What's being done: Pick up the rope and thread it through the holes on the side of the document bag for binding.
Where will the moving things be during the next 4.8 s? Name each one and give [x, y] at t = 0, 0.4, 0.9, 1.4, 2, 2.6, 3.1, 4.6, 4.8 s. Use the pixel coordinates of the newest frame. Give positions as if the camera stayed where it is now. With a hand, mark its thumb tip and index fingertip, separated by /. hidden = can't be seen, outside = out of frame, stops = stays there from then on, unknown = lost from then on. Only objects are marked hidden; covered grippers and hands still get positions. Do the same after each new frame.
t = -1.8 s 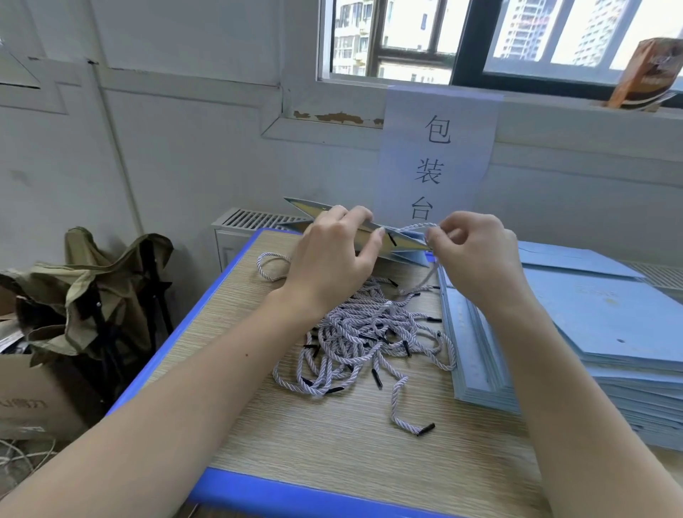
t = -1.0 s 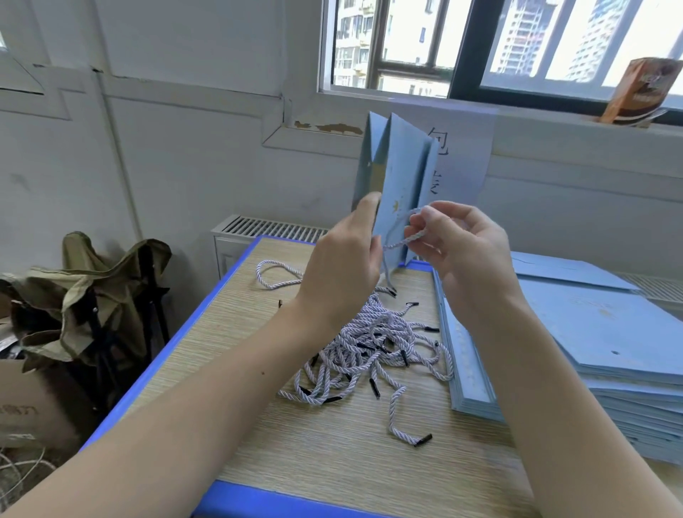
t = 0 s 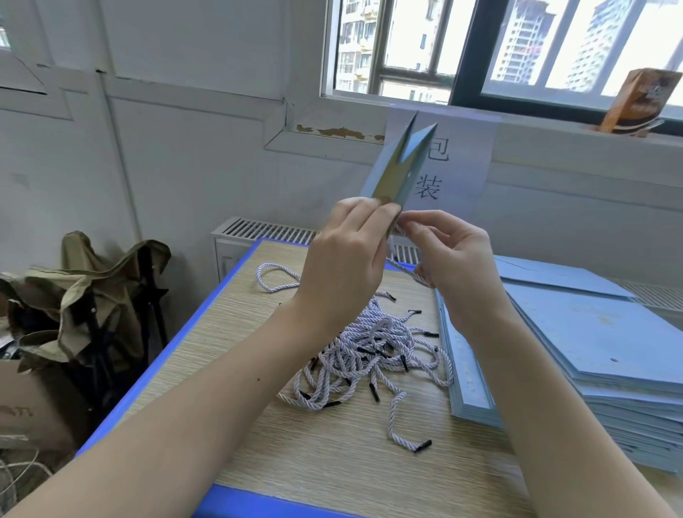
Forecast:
light blue paper bag: [395, 176] [408, 200] [364, 183] [360, 190] [375, 193] [380, 202] [379, 199] stops
white twisted rope with black tips: [406, 269] [406, 280] [407, 298] [412, 305] [414, 304] [420, 306] [420, 291] [430, 238] [432, 239]
left hand: [380, 226]/[388, 209] [359, 238]/[387, 201] [357, 222]/[366, 202] [368, 213]/[367, 199] [379, 211]/[375, 208] [384, 217]/[381, 208] [387, 212]/[391, 226] [383, 210]/[370, 253] [385, 211]/[374, 254]
right hand: [409, 224]/[398, 222] [411, 234]/[406, 221] [407, 257]/[415, 240] [409, 244]/[422, 238] [401, 244]/[403, 240] [409, 232]/[408, 228] [407, 224]/[399, 224] [407, 220]/[398, 215] [406, 221]/[399, 216]

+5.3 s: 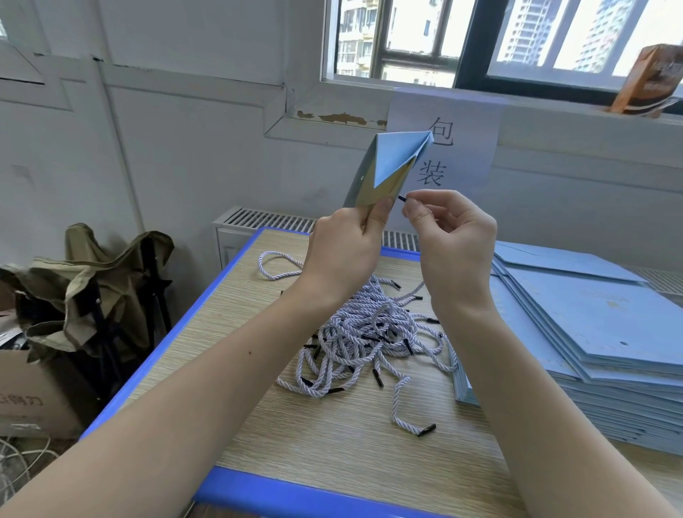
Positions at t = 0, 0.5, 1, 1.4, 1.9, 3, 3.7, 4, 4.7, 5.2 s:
light blue paper bag: [382, 179] [379, 177] [380, 179] [383, 179] [386, 181] [375, 162] [391, 177] [387, 194] [378, 194] [390, 189]
white twisted rope with black tips: [417, 288] [412, 288] [411, 290] [411, 290] [407, 294] [397, 265] [406, 289] [407, 286] [388, 278] [395, 264]
left hand: [387, 195]/[372, 242] [383, 190]/[367, 242] [381, 189]/[365, 242] [383, 190]/[366, 243] [388, 191]/[371, 244] [372, 180]/[379, 189] [377, 195]/[375, 211] [353, 214]/[351, 223] [352, 234]/[364, 234] [387, 219]/[379, 225]
right hand: [411, 200]/[407, 197] [407, 196]/[402, 192] [404, 200]/[398, 197] [406, 195]/[399, 193] [400, 197]/[409, 202] [386, 203]/[385, 182] [403, 189]/[397, 193] [417, 195]/[411, 203] [401, 199]/[397, 201] [412, 201]/[408, 204]

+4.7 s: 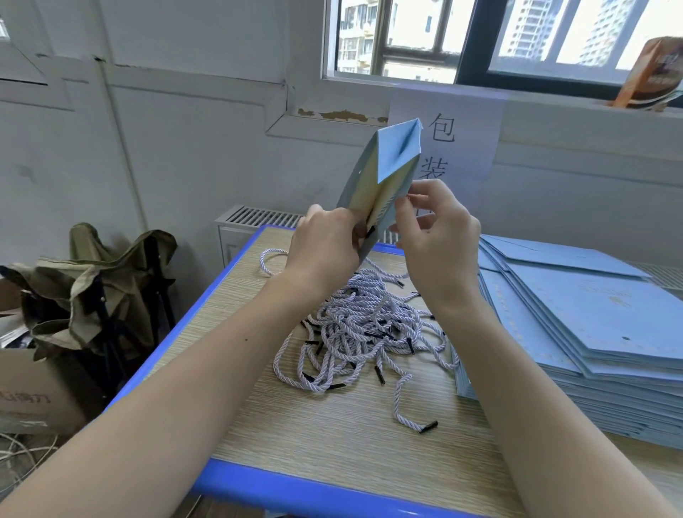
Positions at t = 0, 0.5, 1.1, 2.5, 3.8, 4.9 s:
light blue paper bag: [379, 190] [390, 185] [384, 179] [380, 191] [367, 178] [362, 185]
white twisted rope with black tips: [390, 274] [396, 260] [393, 252] [388, 253] [383, 212] [372, 212]
left hand: [353, 231]/[365, 231] [387, 215]/[380, 221] [395, 212]/[382, 215] [362, 223]/[359, 223] [367, 215]/[375, 207] [365, 212]/[360, 222]
right hand: [401, 194]/[398, 197] [413, 196]/[409, 200] [410, 195]/[400, 192] [404, 203]/[399, 198] [398, 209]/[399, 203] [393, 218]/[397, 222]

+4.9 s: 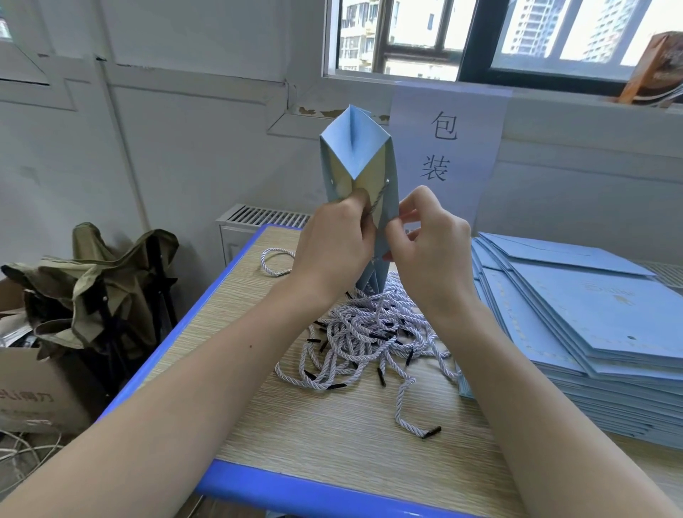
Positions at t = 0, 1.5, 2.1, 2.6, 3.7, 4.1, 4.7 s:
light blue paper bag: [363, 184] [370, 179] [413, 202] [397, 234] [381, 242] [383, 250] [388, 250]
white twisted rope with black tips: [374, 210] [379, 184] hidden hidden hidden hidden hidden
white twisted rope with black tips: hidden [387, 308] [435, 291] [498, 304] [439, 231] [445, 282] [441, 284]
left hand: [366, 211]/[361, 221] [364, 219]/[382, 206] [379, 217]/[379, 216] [360, 222]/[365, 232] [367, 218]/[380, 225] [379, 231]/[378, 238] [381, 236]/[383, 232]
right hand: [395, 217]/[399, 220] [379, 306]/[385, 302] [428, 216]/[415, 229] [441, 220]/[443, 231] [420, 233]/[415, 237] [415, 235]/[403, 238] [410, 234]/[399, 239]

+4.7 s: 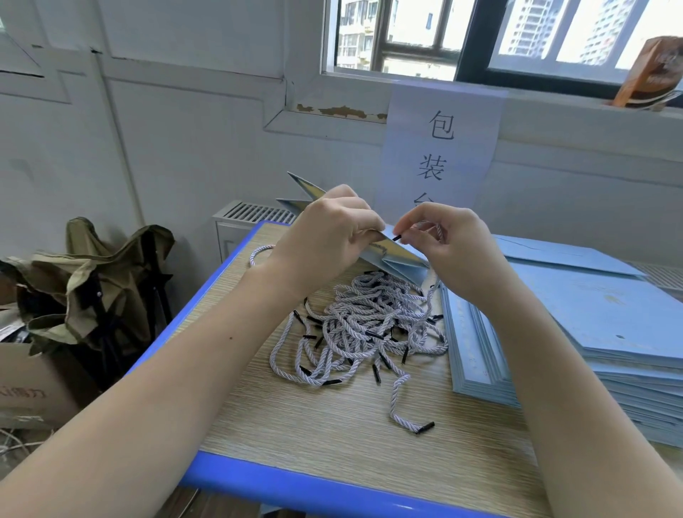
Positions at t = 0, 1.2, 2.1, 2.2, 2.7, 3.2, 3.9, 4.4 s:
light blue paper bag: [384, 248] [382, 240] [375, 229] [375, 229] [372, 217] [352, 187] [356, 185] [364, 199]
white twisted rope with black tips: [435, 282] [425, 273] [421, 271] [421, 271] [420, 277] [423, 275] [421, 268] [411, 270]
left hand: [377, 234]/[379, 229] [382, 214]/[380, 212] [379, 204]/[374, 199] [378, 203]/[373, 199] [380, 209]/[359, 210] [382, 224]/[380, 223] [367, 224]/[364, 223] [377, 254]/[370, 254]
right hand: [406, 232]/[395, 237] [404, 218]/[397, 220] [388, 236]/[392, 220] [389, 234]/[393, 221] [393, 231]/[393, 225] [387, 243]/[391, 225] [398, 226]/[398, 221] [394, 247]/[397, 238]

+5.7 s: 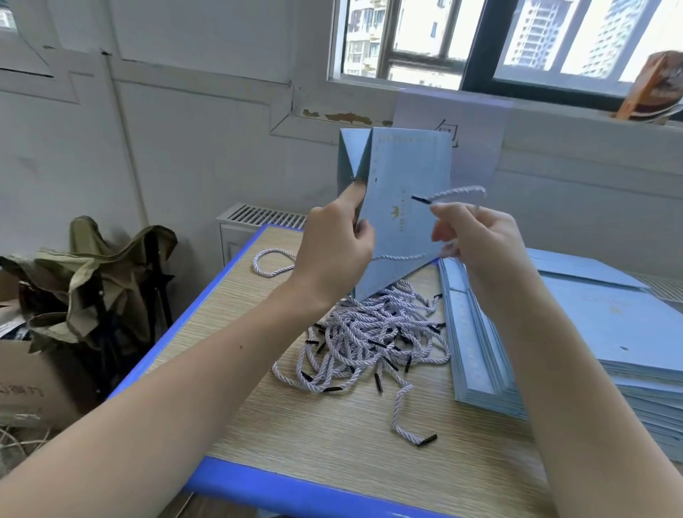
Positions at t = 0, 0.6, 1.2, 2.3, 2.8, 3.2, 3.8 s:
light blue paper bag: [395, 208] [386, 184] [387, 185] [386, 175] [383, 177] [389, 176] [395, 177]
white twisted rope with black tips: [427, 254] [428, 288] [454, 288] [453, 249] [449, 253] [442, 254] [442, 253]
left hand: [359, 218]/[381, 190] [393, 211]/[403, 195] [392, 215]/[407, 192] [388, 202]/[397, 184] [391, 203]/[401, 170] [396, 206]/[406, 176] [400, 207]/[411, 178]
right hand: [433, 206]/[427, 233] [418, 235]/[400, 227] [423, 212]/[423, 227] [445, 201]/[449, 219] [430, 207]/[444, 224] [423, 202]/[431, 224] [424, 203]/[428, 222]

